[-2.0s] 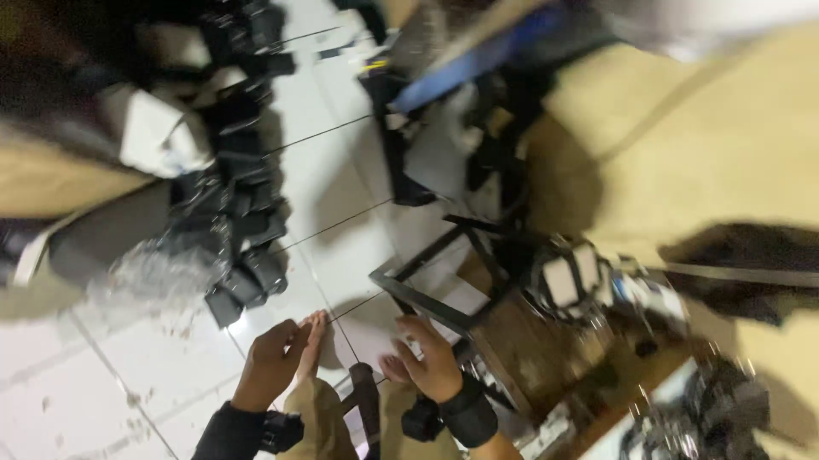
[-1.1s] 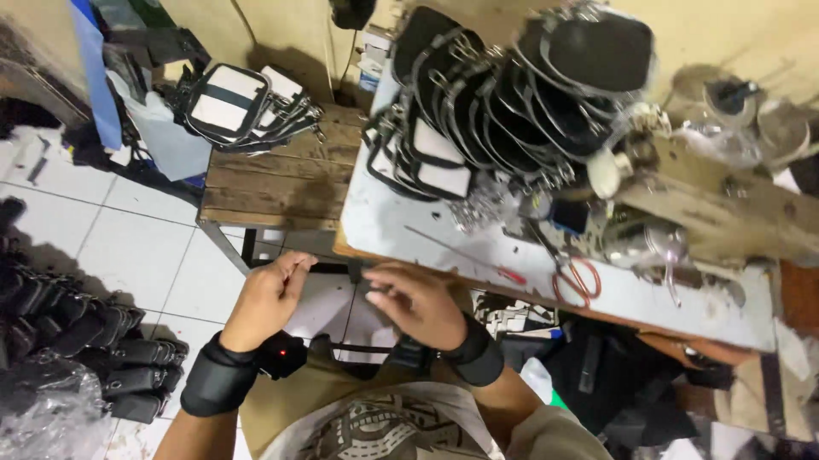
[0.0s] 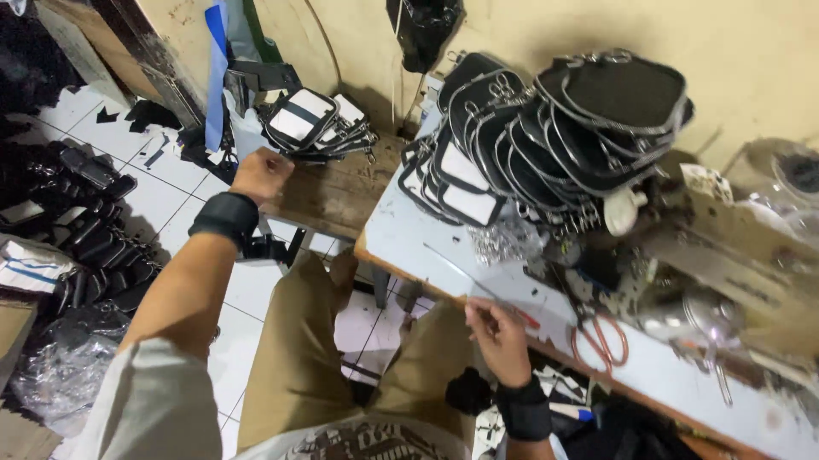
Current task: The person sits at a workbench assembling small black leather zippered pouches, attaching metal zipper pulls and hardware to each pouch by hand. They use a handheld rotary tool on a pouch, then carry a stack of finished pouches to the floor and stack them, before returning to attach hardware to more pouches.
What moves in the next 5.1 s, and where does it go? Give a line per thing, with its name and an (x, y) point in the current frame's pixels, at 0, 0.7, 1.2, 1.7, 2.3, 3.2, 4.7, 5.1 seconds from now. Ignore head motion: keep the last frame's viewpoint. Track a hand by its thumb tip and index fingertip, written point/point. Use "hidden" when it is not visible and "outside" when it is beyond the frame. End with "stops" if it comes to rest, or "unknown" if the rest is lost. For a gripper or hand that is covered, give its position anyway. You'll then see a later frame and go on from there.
black and white zippered pouch: (301, 119) (298, 116) (297, 119) (297, 111) (410, 261) (441, 266) (430, 259) (437, 260)
left hand: (290, 168)/(278, 162) (294, 132)/(258, 116) (299, 141)/(256, 121) (295, 127)/(273, 112) (383, 230)/(393, 230) (430, 298)/(454, 250) (393, 249)/(388, 251) (393, 268)/(397, 272)
right hand: (469, 313)/(468, 302) (466, 303)/(467, 291) (467, 301)/(468, 290) (468, 297)/(470, 288) (455, 268)/(462, 252) (432, 279)/(458, 267) (473, 270)/(468, 281) (487, 269)/(475, 279)

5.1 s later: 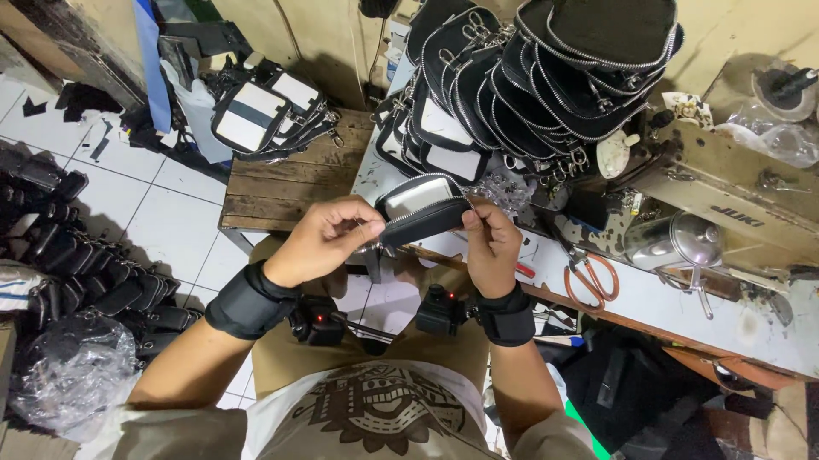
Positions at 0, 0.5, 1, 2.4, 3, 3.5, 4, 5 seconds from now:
black and white zippered pouch: (421, 212) (408, 238) (414, 210) (410, 228) stops
left hand: (379, 229)/(384, 232) (397, 291)/(432, 215) (420, 252)/(426, 186) (417, 244)/(418, 214) (422, 246)/(420, 214) (419, 247)/(414, 210) (419, 247)/(411, 214) (429, 253)/(420, 201)
right hand: (472, 212)/(462, 225) (441, 229)/(441, 226) (419, 241)/(434, 193) (439, 220)/(441, 203) (432, 224)/(434, 208) (427, 224)/(431, 208) (425, 227)/(428, 210) (435, 219)/(418, 217)

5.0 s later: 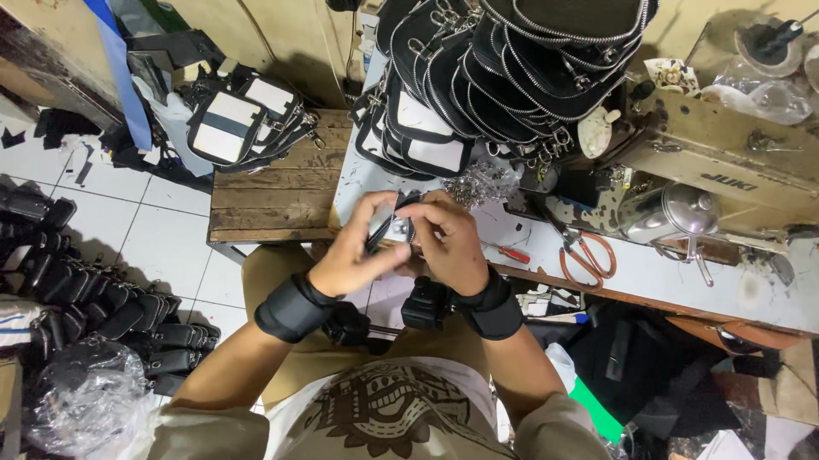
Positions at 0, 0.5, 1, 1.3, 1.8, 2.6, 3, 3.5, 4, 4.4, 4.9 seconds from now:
black and white zippered pouch: (392, 224) (395, 223) (404, 229) (398, 235) (384, 237) (374, 235) (373, 239) (371, 242) (371, 236) (379, 230) (381, 230)
small metal zipper pull: hidden hidden hidden hidden hidden (446, 187) (391, 196) (388, 201) (385, 197) (390, 202) (391, 203)
left hand: (413, 250)/(400, 198) (393, 214)/(388, 212) (397, 227)/(388, 218) (392, 220)/(387, 206) (394, 218)/(388, 205) (390, 205)/(390, 191) (390, 212)/(393, 197) (388, 213)/(390, 197) (380, 200)/(383, 197) stops
right hand: (416, 215)/(398, 215) (426, 209)/(411, 199) (438, 214)/(440, 193) (510, 190)/(500, 183) (495, 170)/(494, 179) (455, 198)/(447, 182) (400, 200)/(397, 185) (396, 199)/(389, 191) (393, 208)/(391, 187) (399, 201)/(395, 195) (401, 200)/(397, 194)

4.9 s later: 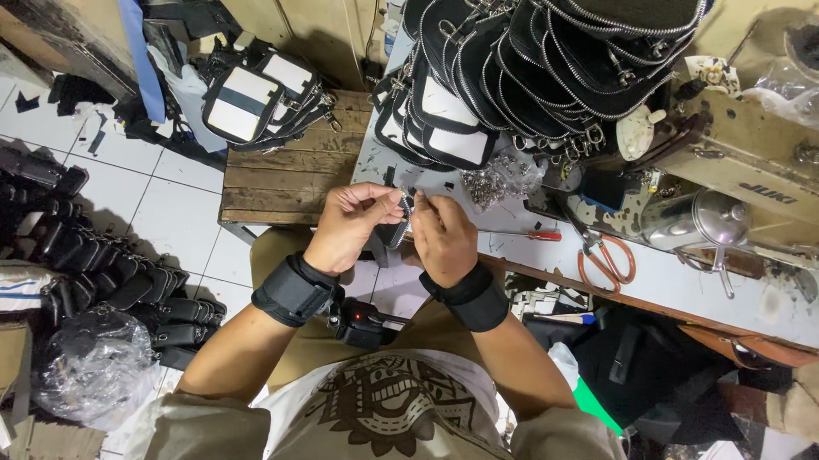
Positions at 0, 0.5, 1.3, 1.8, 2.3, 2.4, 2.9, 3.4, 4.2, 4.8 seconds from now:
black and white zippered pouch: (395, 227) (396, 228) (394, 223) (393, 238) (395, 242) (397, 240) (396, 239) (394, 242) (378, 235) (386, 243)
long red-handled screwdriver: (502, 231) (502, 231) (502, 231) (502, 231) (502, 231) (502, 231) (502, 231) (502, 231) (481, 208) (521, 240)
small metal zipper pull: (408, 201) (408, 200) (399, 204) (403, 209) hidden hidden hidden (404, 208) (398, 208) (408, 222)
left hand: (399, 196)/(400, 196) (401, 198)/(402, 199) (382, 182)/(393, 203) (399, 201)/(398, 212) (408, 206)/(404, 215) (408, 206)/(404, 216) (405, 206)/(403, 214) (399, 209)/(402, 209) (393, 203)/(394, 214) (401, 215)/(400, 226)
right hand: (418, 198)/(415, 192) (418, 197)/(415, 191) (404, 213)/(407, 213) (404, 212)/(406, 212) (407, 215)/(405, 214) (408, 213)/(408, 211) (407, 215)/(408, 218) (414, 217)/(413, 215) (495, 218)/(480, 207) (466, 228)/(450, 218)

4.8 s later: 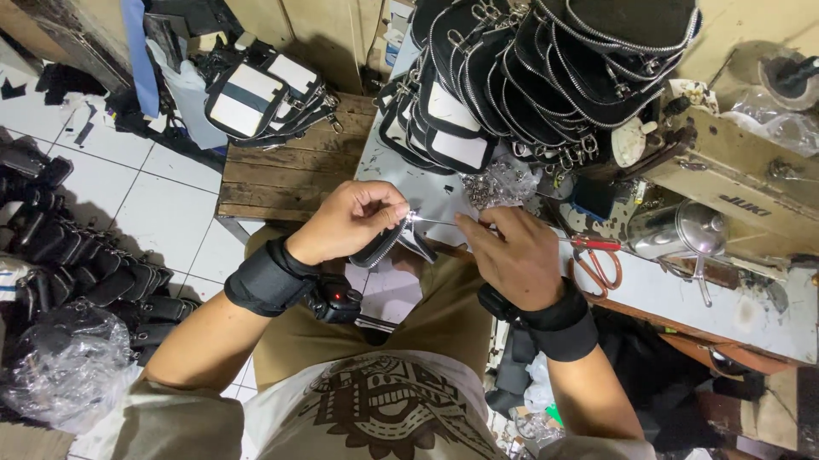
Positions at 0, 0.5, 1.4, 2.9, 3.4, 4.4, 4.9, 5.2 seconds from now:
black and white zippered pouch: (389, 239) (401, 253) (406, 215) (408, 218) (414, 217) stops
long red-handled screwdriver: (525, 234) (539, 243) (523, 254) (517, 256) (519, 255) (530, 257) (523, 254) (518, 255)
small metal zipper pull: (411, 218) (428, 223) hidden hidden hidden hidden hidden hidden
left hand: (405, 212)/(403, 222) (421, 214)/(421, 225) (412, 165)/(401, 184) (422, 230)/(428, 177) (417, 275)/(425, 172) (425, 282)/(399, 164) (418, 282)/(418, 189) (418, 280)/(421, 188)
right hand: (468, 225)/(453, 216) (425, 226)/(443, 235) (407, 246)/(431, 255) (402, 258)/(428, 262) (407, 257)/(428, 255) (417, 268)/(430, 263) stops

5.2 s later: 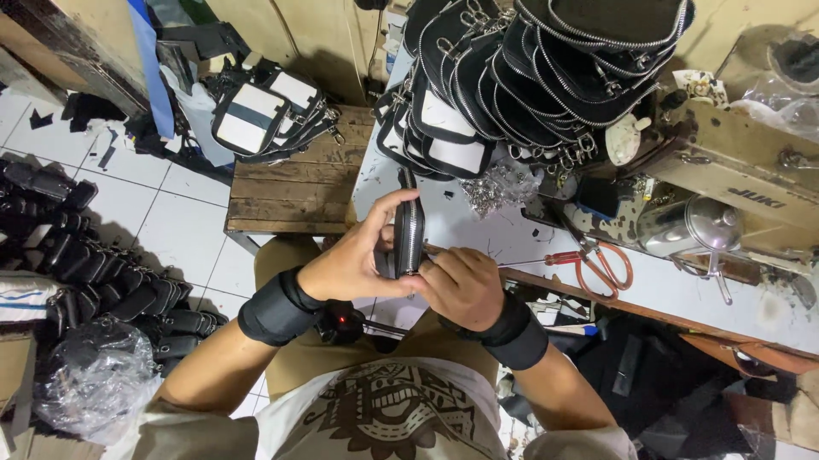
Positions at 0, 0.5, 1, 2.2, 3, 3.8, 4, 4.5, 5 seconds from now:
black and white zippered pouch: (408, 230) (415, 247) (410, 233) (401, 254) (404, 226) (410, 233) (412, 233) (409, 233) (396, 243)
long red-handled screwdriver: (509, 263) (519, 262) (533, 261) (526, 241) (540, 249) (515, 224) stops
small metal zipper pull: hidden hidden hidden (423, 234) (406, 216) (409, 216) (411, 217) (406, 217) hidden
left hand: (414, 291)/(414, 199) (420, 296)/(425, 210) (421, 287)/(394, 173) (418, 226)/(418, 232) (409, 204)/(409, 210) (408, 197)/(409, 208) (408, 198)/(408, 208) (403, 199)/(405, 210) (412, 215)/(408, 220)
right hand: (405, 276)/(423, 267) (417, 260)/(435, 261) (418, 280)/(431, 267) (416, 243)/(443, 246) (460, 221)/(457, 223) (464, 218)/(464, 222) (460, 221)/(460, 224) (451, 226)/(450, 223) (406, 228)/(412, 229)

